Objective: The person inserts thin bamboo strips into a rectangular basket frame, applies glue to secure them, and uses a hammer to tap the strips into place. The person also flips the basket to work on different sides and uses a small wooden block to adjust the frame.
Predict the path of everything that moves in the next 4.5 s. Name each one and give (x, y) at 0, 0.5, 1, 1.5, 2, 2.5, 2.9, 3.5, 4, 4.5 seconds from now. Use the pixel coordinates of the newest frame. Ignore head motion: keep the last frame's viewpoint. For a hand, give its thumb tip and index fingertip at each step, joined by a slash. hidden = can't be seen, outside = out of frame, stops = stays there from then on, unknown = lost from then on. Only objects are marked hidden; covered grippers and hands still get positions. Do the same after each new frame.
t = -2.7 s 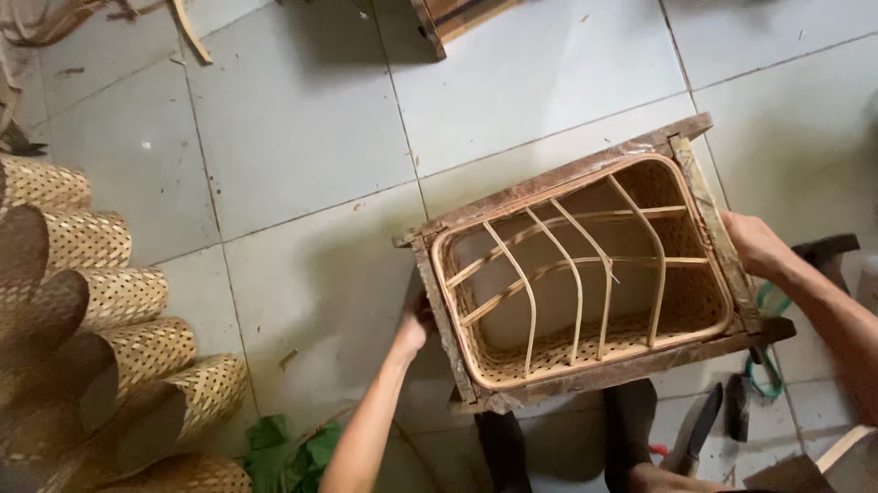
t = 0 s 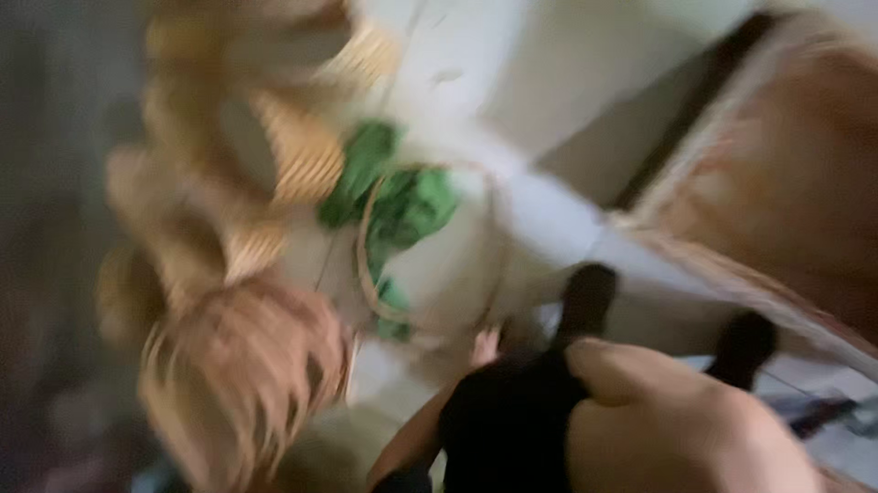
hammer with wooden handle: outside outside outside outside (703, 228) (782, 221) (768, 195) (771, 244) (691, 299) outside
short bamboo stick: hidden (471, 312) (701, 171) (679, 180) (694, 149) (709, 117) (704, 112) (718, 140) (648, 232) (566, 204)
left hand: (511, 334)/(502, 305) (475, 285)/(475, 282) (710, 181)/(715, 165) (692, 191)/(694, 179) (664, 179)/(677, 173) (721, 128)/(723, 120) (711, 115)/(723, 111) (742, 150)/(741, 139) (655, 235)/(663, 227) (574, 208)/(567, 205)

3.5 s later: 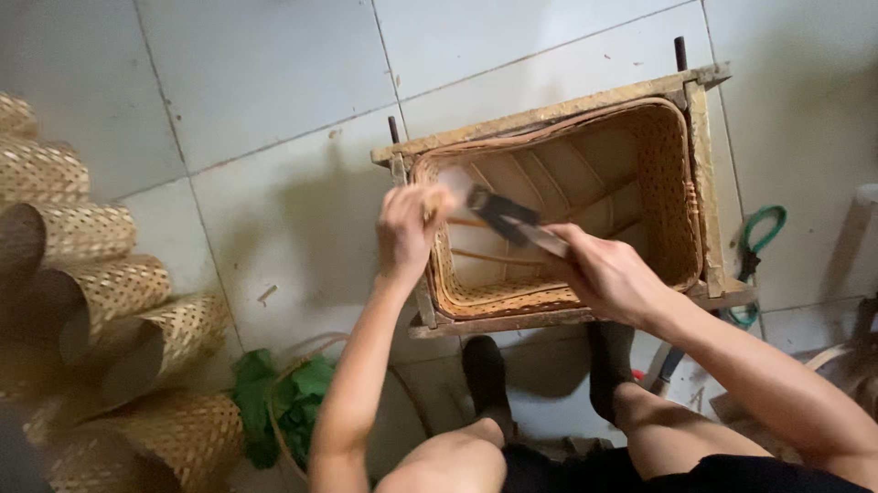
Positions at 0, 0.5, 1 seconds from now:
hammer with wooden handle: (532, 233) (526, 300) (768, 207)
short bamboo stick: (431, 207) (453, 286) (339, 343)
left hand: (449, 202)/(443, 195) (462, 283)/(458, 275) (342, 344)/(347, 338)
right hand: (560, 268)/(548, 232) (556, 327)/(543, 288) (748, 234)/(770, 217)

